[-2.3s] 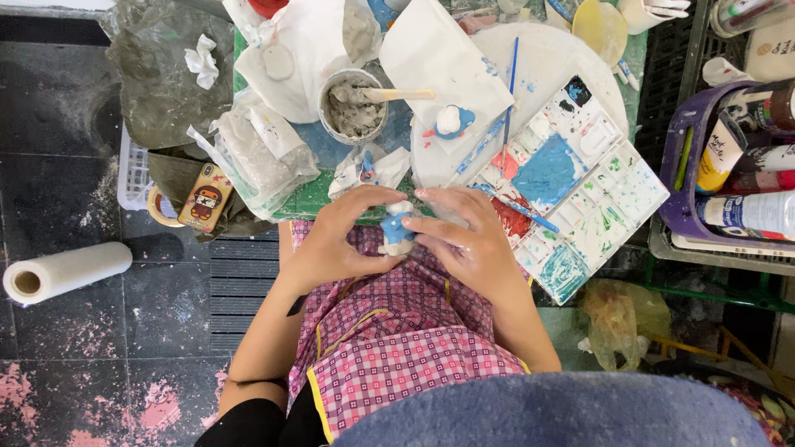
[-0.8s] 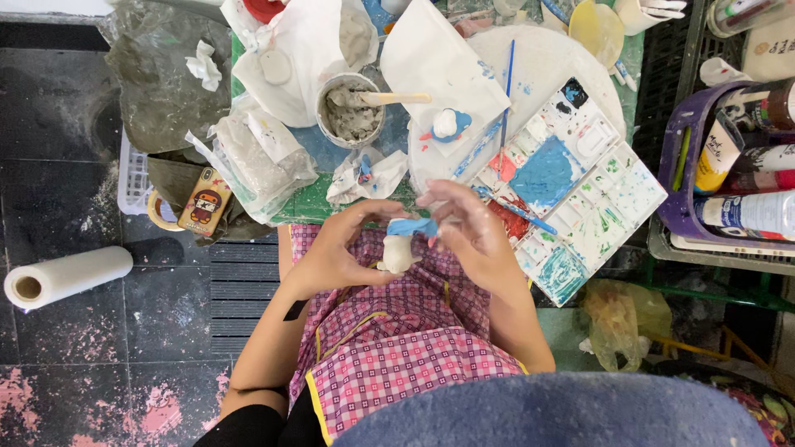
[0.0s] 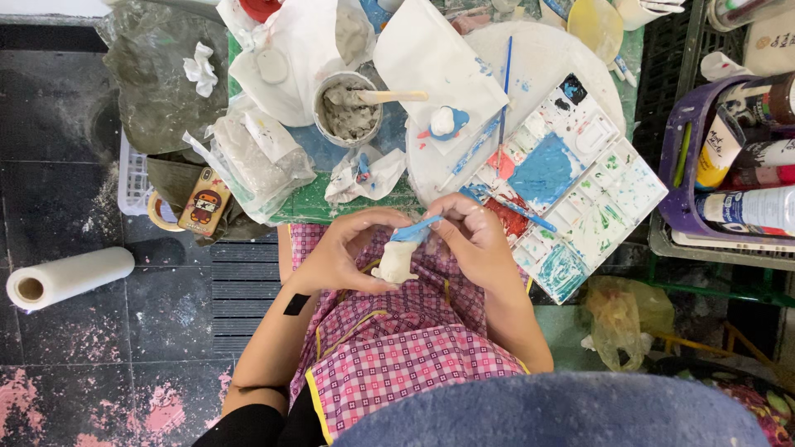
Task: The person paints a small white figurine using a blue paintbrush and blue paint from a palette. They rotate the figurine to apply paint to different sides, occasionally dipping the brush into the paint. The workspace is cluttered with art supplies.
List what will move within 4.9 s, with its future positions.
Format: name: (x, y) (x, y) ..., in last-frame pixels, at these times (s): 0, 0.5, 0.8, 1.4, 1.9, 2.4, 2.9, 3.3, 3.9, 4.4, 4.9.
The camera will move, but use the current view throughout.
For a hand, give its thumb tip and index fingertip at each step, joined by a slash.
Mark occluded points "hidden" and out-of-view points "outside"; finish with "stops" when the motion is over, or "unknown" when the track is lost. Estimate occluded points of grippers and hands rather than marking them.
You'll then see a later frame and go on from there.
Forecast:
small white figurine: (396, 260) (392, 267) (390, 268) (384, 259) (392, 261) (390, 267) (378, 255) (379, 259) (368, 253) (374, 249) (393, 215)
blue and white scrap: (415, 230) (416, 237) (415, 237) (406, 228) (412, 233) (407, 237) (399, 222) (404, 229) (408, 223) (407, 226) (430, 203)
left hand: (393, 290)/(405, 226) (382, 293)/(406, 232) (379, 297)/(406, 235) (378, 292)/(386, 212) (385, 295)/(387, 229) (379, 298)/(394, 229) (373, 287)/(385, 216) (371, 290)/(393, 224) (348, 272)/(409, 233) (360, 271)/(395, 211) (385, 228)/(386, 202)
right hand: (435, 224)/(430, 218) (434, 221)/(430, 222) (432, 219)/(430, 220) (424, 254)/(422, 206) (427, 237)/(420, 218) (425, 226)/(421, 216) (411, 244)/(405, 221) (414, 233)/(407, 226) (422, 221)/(411, 215) (412, 245)/(418, 235) (431, 212)/(433, 199)

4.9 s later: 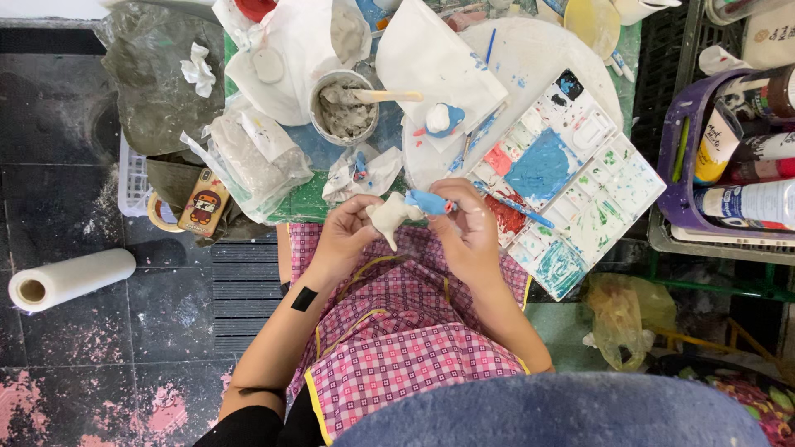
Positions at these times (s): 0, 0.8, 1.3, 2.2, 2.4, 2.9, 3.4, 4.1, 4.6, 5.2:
small white figurine: (391, 215) (391, 214) (377, 210) (398, 222) (394, 226) (363, 197) (363, 204) (283, 203) (293, 208) (361, 210)
blue and white scrap: (427, 202) (428, 211) (416, 209) (434, 202) (438, 201) (437, 219) (488, 229) (383, 202) (334, 185) (340, 181)
left hand: (384, 228)/(385, 202) (374, 220)/(386, 208) (367, 228)/(361, 197) (386, 242)/(372, 211) (382, 249)/(372, 212) (356, 217)/(352, 187) (350, 223)/(358, 190) (274, 222)/(278, 190) (283, 227)/(286, 196) (349, 230)/(351, 198)
right hand: (429, 212)/(430, 199) (438, 214)/(438, 204) (417, 242)/(428, 197) (450, 199)/(453, 192) (459, 193)/(458, 185) (458, 207)/(460, 198) (498, 216)/(487, 212) (391, 209)/(380, 187) (351, 218)/(332, 190) (398, 233)/(400, 198)

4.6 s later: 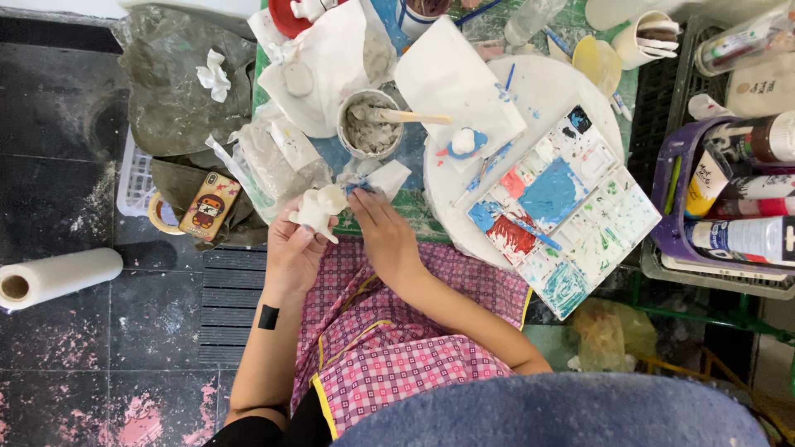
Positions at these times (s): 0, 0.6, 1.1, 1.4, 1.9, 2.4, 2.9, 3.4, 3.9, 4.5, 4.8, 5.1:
small white figurine: (318, 210) (383, 216) (416, 231) (418, 229) (376, 215) (377, 209) (382, 220) (385, 222) (391, 237) (400, 235) (406, 235) (426, 242)
thin blue paintbrush: (508, 84) (508, 84) (508, 84) (508, 84) (508, 84) (508, 84) (533, 71) (584, 87) (681, 229) (608, 263) (626, 276) (598, 273)
left hand: (308, 228)/(312, 197) (371, 235)/(374, 203) (406, 257)/(400, 222) (405, 253)/(403, 217) (363, 227)/(373, 205) (362, 218)/(380, 203) (366, 225)/(377, 210) (370, 228)/(379, 210) (375, 244)/(397, 224) (387, 245)/(406, 227) (392, 243)/(414, 230) (408, 250)/(434, 240)
right hand: (372, 223)/(356, 194) (426, 239)/(430, 205) (439, 242)/(444, 220) (445, 242)/(450, 222) (583, 248)/(569, 230) (564, 211)/(567, 198) (508, 85)/(525, 94) (591, 50)/(590, 64) (707, 243)/(656, 240) (562, 259)/(546, 253) (564, 262)/(569, 264) (550, 270)/(543, 266)

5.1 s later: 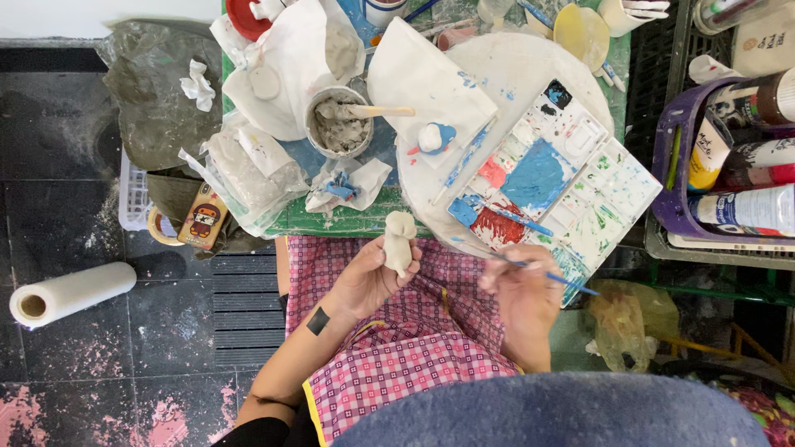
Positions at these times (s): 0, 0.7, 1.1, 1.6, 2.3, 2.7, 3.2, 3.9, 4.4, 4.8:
small white figurine: (399, 241) (407, 246) stops
thin blue paintbrush: (537, 271) (494, 289) (495, 285) (494, 287) (496, 290) (503, 277) (497, 252) (505, 257) (497, 263) (501, 268)
left hand: (379, 252)/(408, 238) (391, 260)/(416, 239) (394, 260)/(417, 239) (396, 261)/(417, 239) stops
right hand: (524, 261)/(518, 258) (465, 276)/(476, 269) (467, 273)/(476, 265) (464, 273)/(474, 264) (467, 275)/(477, 268) (480, 270)/(489, 263) (479, 246)/(477, 246) (486, 251)/(484, 247) (474, 257)/(474, 253) (477, 261)/(476, 257)

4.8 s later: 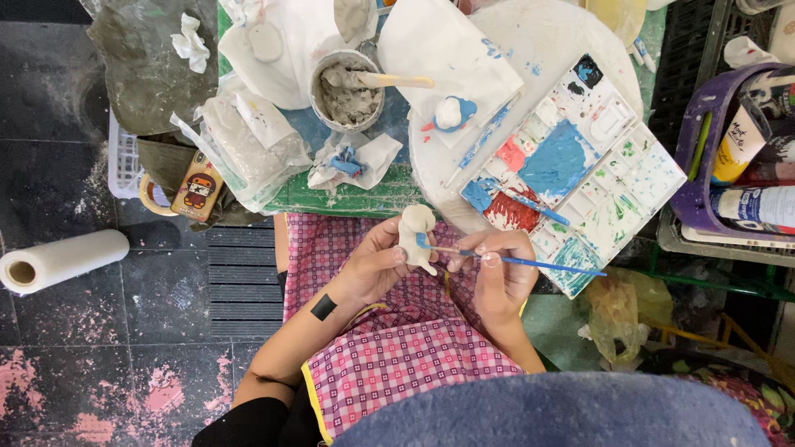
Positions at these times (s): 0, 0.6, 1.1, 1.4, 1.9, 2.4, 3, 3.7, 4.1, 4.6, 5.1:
thin blue paintbrush: (514, 261) (511, 265) (511, 261) (503, 277) (502, 284) (502, 283) (514, 276) (510, 283) stops
right hand: (489, 252)/(487, 247) (488, 255)/(486, 248) (487, 255)/(484, 250) (474, 264)/(479, 255) (467, 268)/(472, 258) (468, 267)/(473, 257) (487, 265)/(493, 255) (479, 271)/(481, 261) stops

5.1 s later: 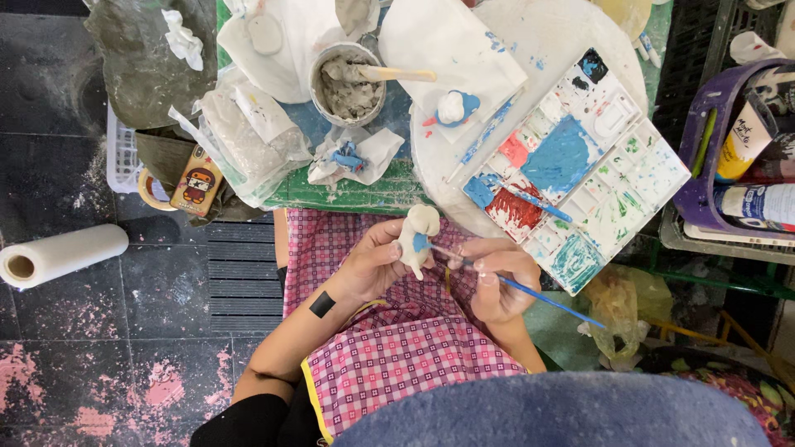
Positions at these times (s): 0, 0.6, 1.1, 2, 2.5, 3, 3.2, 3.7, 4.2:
small white figurine: (417, 237) (410, 226) stops
thin blue paintbrush: (514, 286) (517, 265) (500, 284) (501, 279) (502, 271) (505, 266) (502, 271) (498, 276) (499, 282)
left hand: (396, 249)/(426, 229) (404, 247)/(405, 218) (411, 253)/(394, 223) stops
right hand: (483, 272)/(483, 264) (499, 257)/(497, 254) (465, 270)/(468, 257) (468, 264)/(471, 253) (474, 257)/(475, 246) (478, 252)/(477, 243) (478, 262)/(478, 249) (466, 260)/(468, 250) (463, 263)/(465, 255)

